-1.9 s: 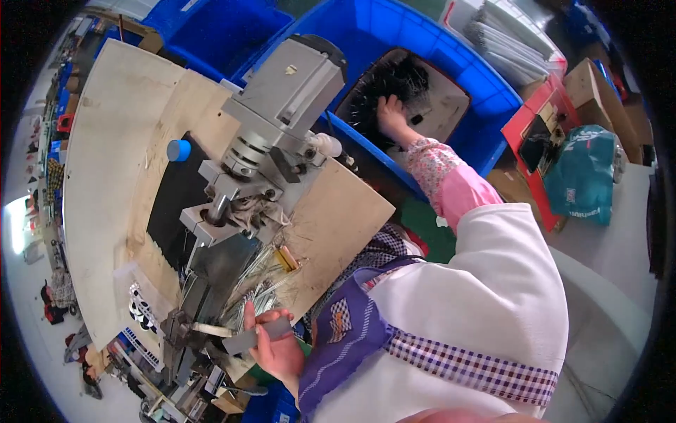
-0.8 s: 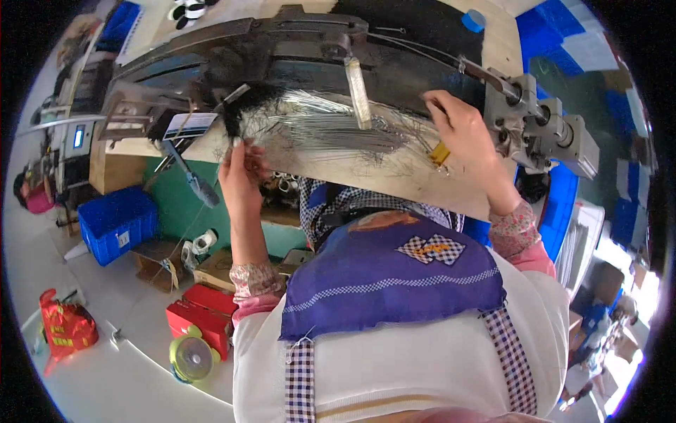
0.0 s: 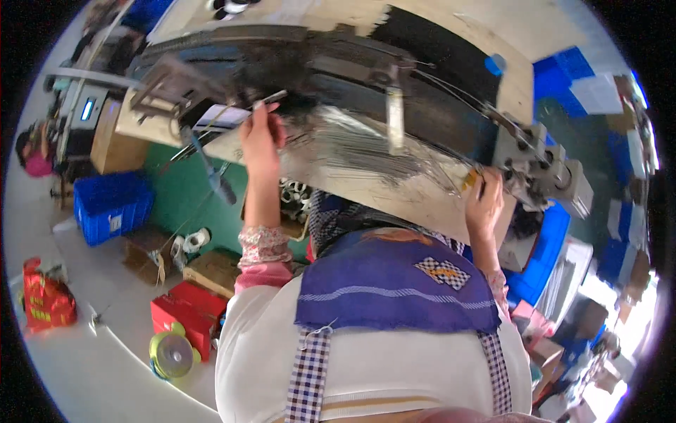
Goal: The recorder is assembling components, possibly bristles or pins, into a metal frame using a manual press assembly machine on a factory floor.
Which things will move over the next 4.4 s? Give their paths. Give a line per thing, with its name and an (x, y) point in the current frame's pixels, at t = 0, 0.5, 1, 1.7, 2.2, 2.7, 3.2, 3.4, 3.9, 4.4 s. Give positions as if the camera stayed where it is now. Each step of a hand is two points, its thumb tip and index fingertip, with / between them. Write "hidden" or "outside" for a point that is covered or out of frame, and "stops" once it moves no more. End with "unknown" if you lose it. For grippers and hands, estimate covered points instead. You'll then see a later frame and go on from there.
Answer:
flat gray metal plate: (481, 187) (528, 174) (496, 64) (462, 57) (437, 85) (439, 77) (438, 67) (432, 74) (430, 77) hidden
yellow bristle holder: (470, 180) (504, 170) (504, 82) (442, 86) (437, 77) (429, 81) (430, 80) (430, 79) (419, 86) (425, 69)
tuft of black bristles: (274, 104) (460, 115) (428, 79) (433, 79) hidden hidden hidden hidden hidden hidden
left hand: (257, 103)/(276, 107) (459, 126)/(458, 146) (428, 82)/(436, 102) (429, 75)/(459, 96) (398, 72)/(460, 86) (389, 65)/(444, 77) (382, 63)/(440, 75) (383, 56)/(442, 75) (384, 62)/(440, 75) (386, 53)/(427, 79)
right hand: (477, 176)/(482, 171) (510, 160)/(502, 155) (514, 89)/(513, 73) (451, 79)/(438, 71) (465, 103)/(448, 80) (458, 86)/(453, 79) (456, 74)/(448, 65) (449, 78)/(442, 71) (446, 86)/(445, 75) (444, 96)/(447, 82)

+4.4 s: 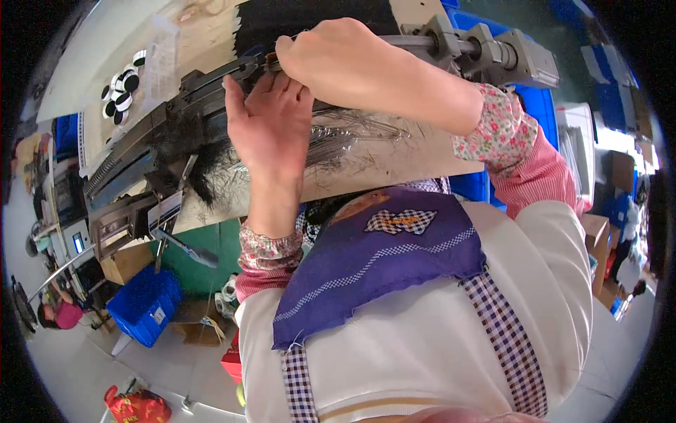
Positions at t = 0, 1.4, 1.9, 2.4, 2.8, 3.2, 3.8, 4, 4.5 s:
flat gray metal plate: hidden (429, 117) (336, 56) (351, 44) (364, 34) (348, 37) (281, 57) (283, 61) hidden
yellow bristle holder: (271, 59) (346, 85) (346, 85) (346, 85) (346, 85) (346, 85) (346, 85) (346, 85) (346, 80)
whitish clamp lever handle: (271, 124) (271, 124) (274, 104) (203, 151) (203, 151) (203, 151) (203, 151) (216, 137) (272, 124)
wire stem / small black brush: (313, 57) (313, 57) (306, 58) outside outside stops
wire stem / small black brush: hidden (348, 175) (277, 113) (301, 159) (333, 55) (339, 51) (256, 61) (256, 68) (267, 67)
left hand: (225, 79)/(280, 66) (389, 162)/(341, 97) (317, 113)/(342, 119) (316, 175)/(333, 170) (343, 64)/(346, 70) (348, 64)/(347, 60) (249, 131)/(284, 131) (194, 117)/(251, 98) (191, 184)/(206, 185)
right hand: (307, 68)/(298, 54) (382, 122)/(381, 109) (346, 50)/(328, 39) outside (364, 62)/(355, 36) (350, 54)/(348, 38) (272, 69)/(269, 62) (281, 70)/(276, 62) (353, 87)/(342, 71)

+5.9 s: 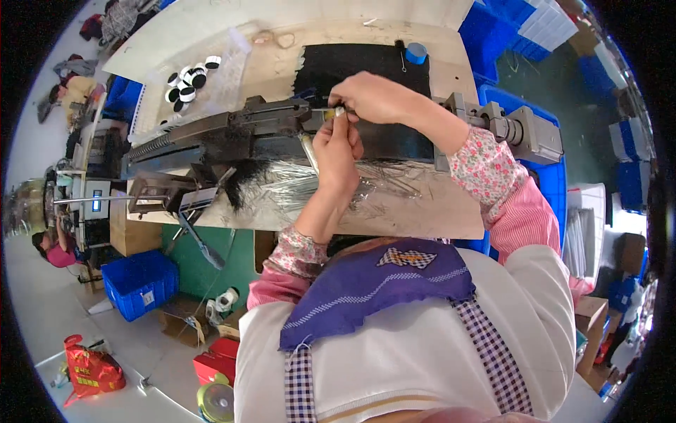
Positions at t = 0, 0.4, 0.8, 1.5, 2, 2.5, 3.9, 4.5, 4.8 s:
flat gray metal plate: hidden (355, 69) (345, 91) (339, 99) (329, 93) (395, 180) (426, 179) (366, 114) (368, 139)
yellow bristle holder: (333, 113) (346, 103) (333, 110) (330, 107) (321, 105) (346, 114) (376, 138) stops
whitish clamp lever handle: (309, 152) (309, 152) (309, 152) (309, 152) (309, 152) (309, 152) (309, 152) (321, 145) (251, 153)
wire stem / small black brush: (319, 109) (319, 109) (319, 109) (319, 109) (319, 109) (319, 109) (319, 109) (333, 111) (349, 119)
wire stem / small black brush: hidden hidden hidden hidden hidden hidden (380, 187) (331, 130) (202, 155)
left hand: (339, 110)/(352, 120) (334, 105)/(356, 114) (296, 111)/(348, 99) (289, 111)/(340, 98) (278, 116)/(325, 109) (321, 118)/(339, 113) (386, 212)/(385, 180) (348, 166)/(352, 177) (228, 187)/(237, 184)
right hand: (352, 96)/(341, 93) (351, 94)/(342, 89) (360, 106)/(346, 89) (357, 97)/(347, 91) (348, 113)/(347, 101) (401, 182)/(396, 168) (401, 180)/(399, 172) (379, 115)/(368, 106) (383, 131)/(373, 122)

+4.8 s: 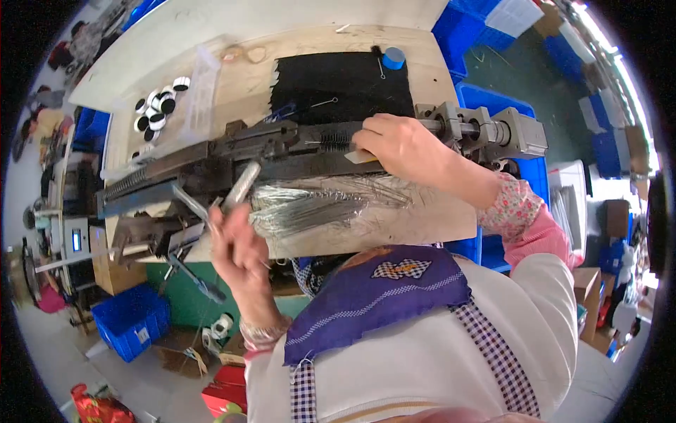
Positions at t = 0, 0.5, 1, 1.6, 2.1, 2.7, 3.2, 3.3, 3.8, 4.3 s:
flat gray metal plate: (360, 157) (405, 101) (348, 114) (316, 125) (357, 154) (392, 153) (454, 119) (462, 122) (386, 108) (322, 104)
yellow bristle holder: (368, 154) (368, 154) (368, 154) (368, 154) (375, 158) (383, 162) (426, 135) (437, 134) (322, 130) (327, 124)
whitish clamp lever handle: (242, 186) (242, 186) (242, 186) (290, 174) (305, 184) stops
wire stem / small black brush: (338, 137) (349, 31) stops
wire stem / small black brush: (192, 203) (356, 125) (308, 127) (299, 127) (327, 134) stops
tuft of black bristles: hidden hidden hidden hidden hidden (220, 203) (371, 127) (348, 123) (327, 126) hidden
left hand: (222, 229)/(232, 225) (360, 140)/(354, 142) (303, 138)/(295, 140) (302, 170)/(320, 167) (342, 226)/(327, 216) (209, 208)/(221, 204) (374, 136)/(380, 149) (352, 127)/(360, 141) (327, 132)/(340, 141) (293, 127)/(344, 111)
right hand: (374, 147)/(364, 139) (390, 121)/(392, 105) (333, 127)/(325, 116) (312, 133)/(312, 127) (366, 155)/(353, 145) (385, 156)/(389, 148) (422, 114)/(423, 118) (432, 116)/(430, 120) (337, 123)/(325, 117) (333, 104)/(321, 93)

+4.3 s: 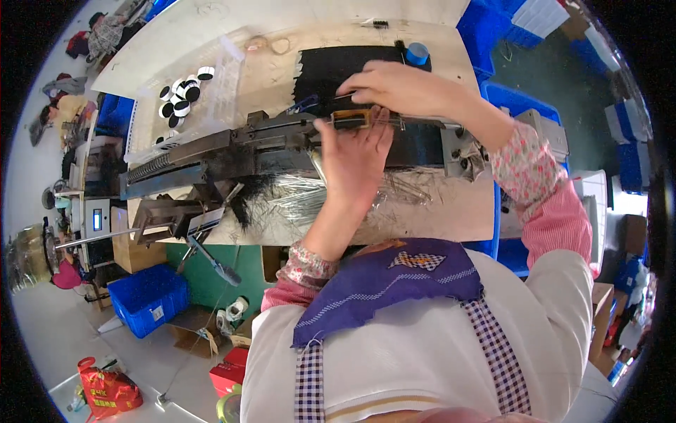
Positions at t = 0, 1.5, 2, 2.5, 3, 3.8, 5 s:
flat gray metal plate: (348, 97) hidden hidden (381, 229) (441, 174) (376, 128) (337, 121)
yellow bristle holder: (352, 117) (333, 119) (351, 129) (370, 185) stops
whitish clamp lever handle: (317, 165) (317, 165) (317, 165) (317, 165) (317, 165) (320, 151) (260, 180)
wire stem / small black brush: (350, 127) (350, 127) (350, 127) (350, 127) (350, 127) (354, 122) (350, 75)
U-shaped wire stem: hidden hidden hidden hidden (408, 191) (303, 149) (317, 124)
left hand: (318, 118)/(370, 106) (292, 134)/(332, 141) (324, 127)/(344, 126) (304, 236)/(272, 211) (231, 256)/(200, 259) (328, 158)/(342, 169) (322, 184)/(321, 174)
right hand: (358, 98)/(347, 86) (364, 137)/(363, 119) (405, 186)/(391, 169) (378, 236)/(381, 224) (416, 175)/(422, 167) (397, 130)/(382, 121) (332, 128)/(328, 115)

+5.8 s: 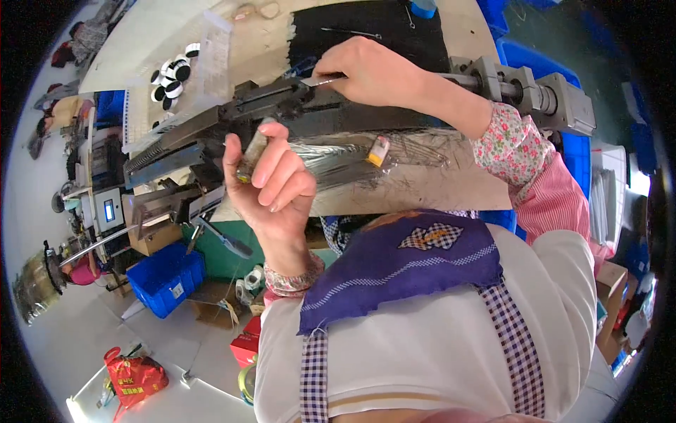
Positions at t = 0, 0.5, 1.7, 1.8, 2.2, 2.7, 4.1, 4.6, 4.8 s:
flat gray metal plate: (323, 79) (322, 85) (508, 117) (520, 117) hidden hidden (337, 56) (341, 60) (327, 85)
yellow bristle holder: (378, 151) (378, 151) (471, 115) (483, 111) (342, 85) (358, 79) (337, 84) (337, 82) (320, 83)
whitish clamp lever handle: (255, 151) (321, 145) (319, 139) (319, 139) (319, 139) (319, 139) hidden hidden hidden
U-shaped wire stem: (308, 85) (308, 90) (354, 84) (354, 84) (354, 84) (354, 84) (354, 84) (354, 84) hidden
tuft of black bristles: hidden hidden (395, 78) (360, 77) (349, 77) hidden hidden hidden hidden
left hand: (229, 136)/(262, 128) (345, 144)/(331, 137) (396, 83)/(403, 102) (365, 80)/(376, 94) (351, 83)/(367, 93) (318, 80)/(371, 66) (289, 99)/(338, 85) (291, 97)/(339, 83) (283, 110)/(326, 101)
right hand: (329, 85)/(321, 78) (328, 88)/(324, 83) (480, 114)/(479, 106) (492, 105)/(489, 97) (362, 77)/(351, 75) (356, 61)/(350, 56) (355, 58)/(340, 49) (362, 60)/(351, 54) (362, 90)/(343, 82)

